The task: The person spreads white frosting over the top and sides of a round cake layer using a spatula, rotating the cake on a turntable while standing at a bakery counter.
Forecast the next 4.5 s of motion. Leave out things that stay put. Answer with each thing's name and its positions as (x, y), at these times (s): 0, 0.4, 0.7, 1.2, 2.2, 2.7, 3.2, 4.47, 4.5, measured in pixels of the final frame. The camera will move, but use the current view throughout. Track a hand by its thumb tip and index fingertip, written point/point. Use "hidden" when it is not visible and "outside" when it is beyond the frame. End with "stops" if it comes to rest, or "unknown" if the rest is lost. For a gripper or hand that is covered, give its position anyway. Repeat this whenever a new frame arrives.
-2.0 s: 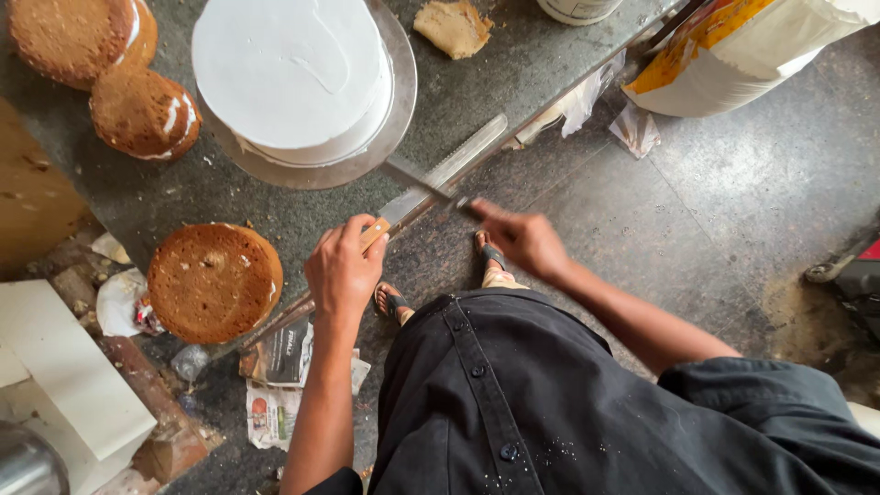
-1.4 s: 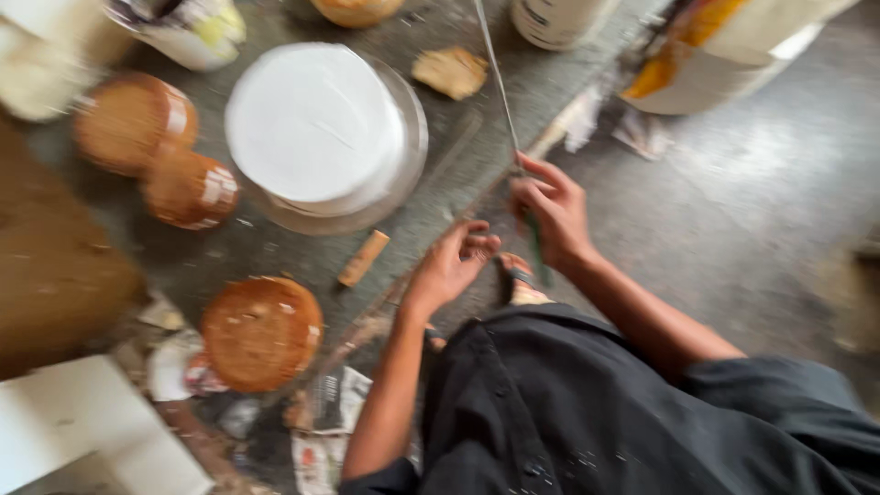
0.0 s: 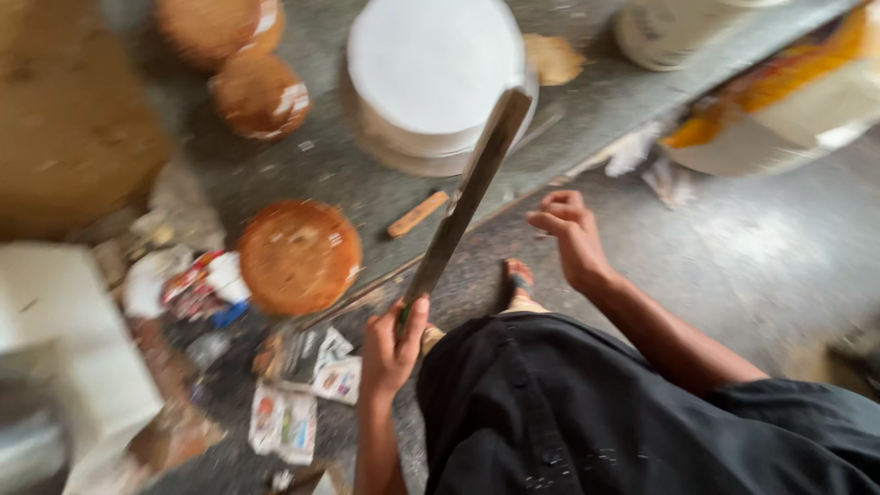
green-handled metal spatula: (458, 220) (306, 193) (396, 158) (558, 173) (622, 71) stops
wooden-handled serrated knife: (474, 172) (474, 172) (474, 172) (474, 172) (470, 201) (533, 180) (535, 213) (590, 5) outside
left hand: (420, 305)/(425, 312) (340, 302)/(355, 323) (387, 274)/(395, 291) (513, 219)/(491, 247) (434, 256)/(425, 250) (485, 265)/(479, 255) (478, 293)/(466, 285) (475, 168)/(476, 164) (470, 170)/(471, 168)
right hand: (536, 214)/(541, 225) (493, 229)/(490, 228) (498, 239)/(505, 253) (539, 199)/(523, 170) (549, 118)/(565, 94) (558, 159)/(543, 162) (596, 133)/(586, 135) (636, 84)/(623, 48) (635, 76)/(625, 37)

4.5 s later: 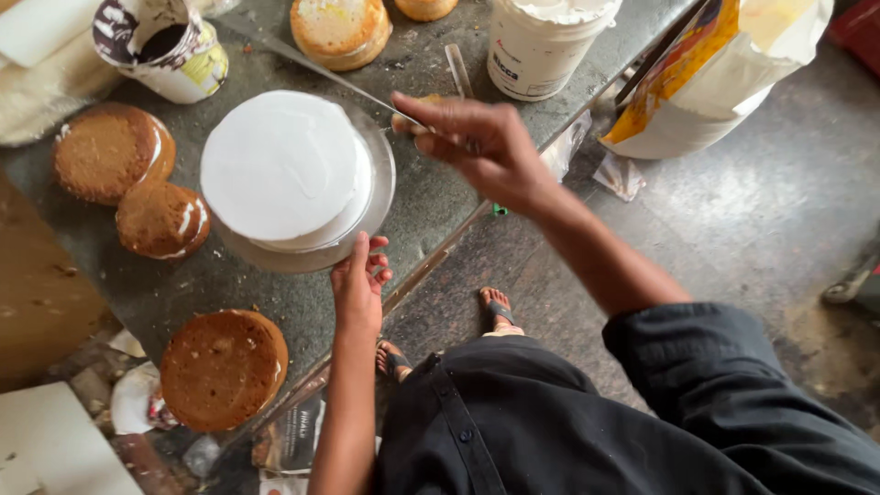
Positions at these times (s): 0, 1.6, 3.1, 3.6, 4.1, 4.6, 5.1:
wooden-handled serrated knife: (360, 91) (191, 267) (193, 270) (177, 274) (198, 266) (187, 232) (186, 210)
white frosted round cake: (285, 169) (224, 237) (239, 208) (229, 211) (235, 205) (253, 220) (247, 215)
round metal cake turntable: (303, 190) (252, 243) (262, 229) (255, 229) (260, 223) (276, 235) (274, 223)
left hand: (361, 239)/(366, 234) (353, 259)/(365, 259) (299, 273)/(315, 280) (306, 275)/(323, 281) (296, 275)/(312, 276) (269, 273)/(285, 271) (263, 257)/(283, 254)
right hand: (425, 142)/(405, 112) (276, 169)/(273, 167) (305, 159)/(298, 159) (292, 148)/(293, 153) (311, 169)/(286, 161) (278, 203)/(274, 186) (291, 192)/(275, 178)

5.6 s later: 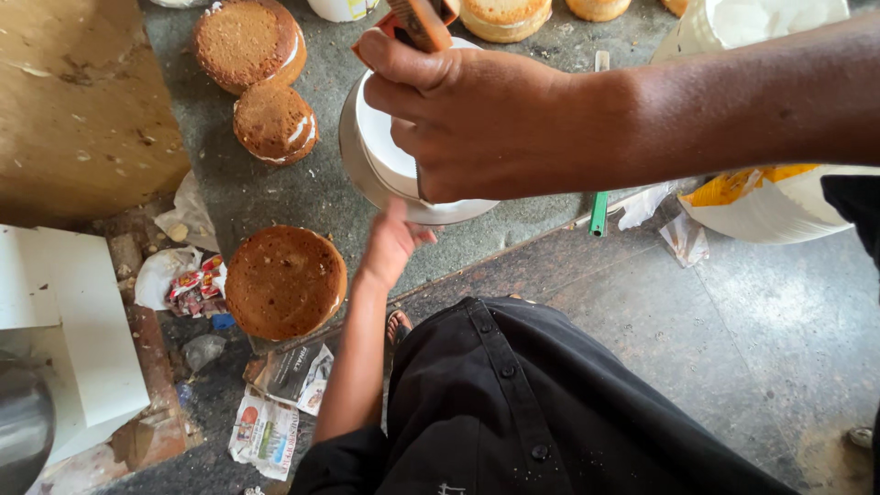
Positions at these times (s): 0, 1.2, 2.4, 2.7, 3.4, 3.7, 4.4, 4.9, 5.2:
green-handled metal spatula: (601, 199) (601, 199) (601, 199) (601, 199) (607, 133) (630, 150) (668, 100) (674, 167) (670, 164)
wooden-handled serrated knife: (424, 96) (499, 2) (652, 102) (559, 154) (529, 196) stops
white frosted round cake: (386, 135) (435, 117) (420, 97) (427, 100) (425, 104) (418, 102) (536, 98) stops
round metal cake turntable: (404, 151) (435, 137) (422, 114) (424, 116) (430, 127) (428, 124) (530, 123) stops
left hand: (388, 203)/(408, 191) (371, 193)/(381, 203) (451, 201)/(458, 204) (445, 206)/(456, 214) (433, 209)/(443, 214) (446, 200)/(456, 206) (851, 193)/(860, 69) (621, 296)/(664, 181) (647, 327)/(668, 211)
right hand: (485, 134)/(484, 116) (703, 77)/(702, 62) (676, 195)/(684, 156) (569, 185)/(575, 162) (589, 190)/(609, 167) (600, 219)/(606, 198) (605, 229)/(604, 232) (617, 222)/(631, 215) (621, 220)/(632, 210)

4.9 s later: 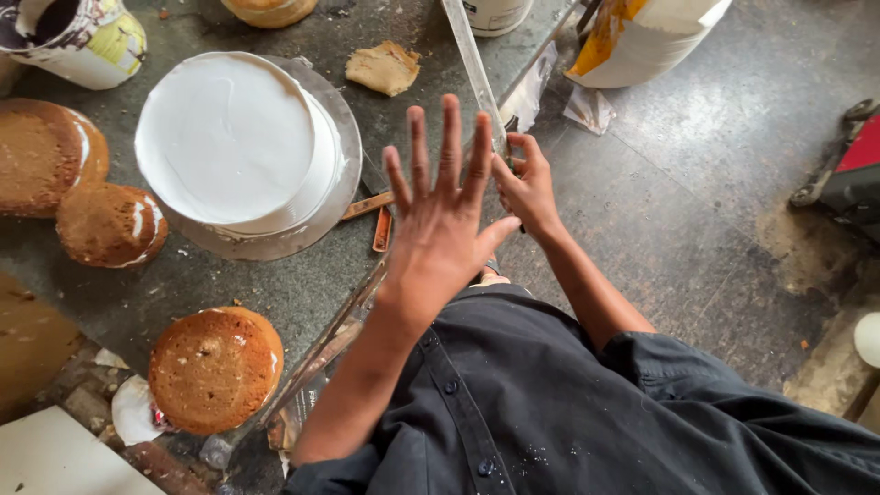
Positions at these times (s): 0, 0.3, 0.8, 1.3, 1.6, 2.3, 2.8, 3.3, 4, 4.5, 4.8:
green-handled metal spatula: (484, 94) (476, 94) (480, 100) (452, 116) (465, 93) (465, 102) (419, 115) (435, 90) (390, 96) (363, 88) (392, 131)
left hand: (513, 233)/(471, 120) (527, 267)/(495, 143) (337, 485)/(493, 389) (626, 255)/(574, 101) (573, 251)/(542, 123) unknown
right hand: (490, 154)/(501, 139) (491, 151)/(497, 135) (494, 155)/(501, 140) (488, 164)/(498, 143) (480, 170)/(485, 138) (493, 159)/(501, 142) (454, 177)/(454, 138) (437, 148)/(426, 148) outside (438, 41)/(413, 61) (421, 140)/(425, 130)

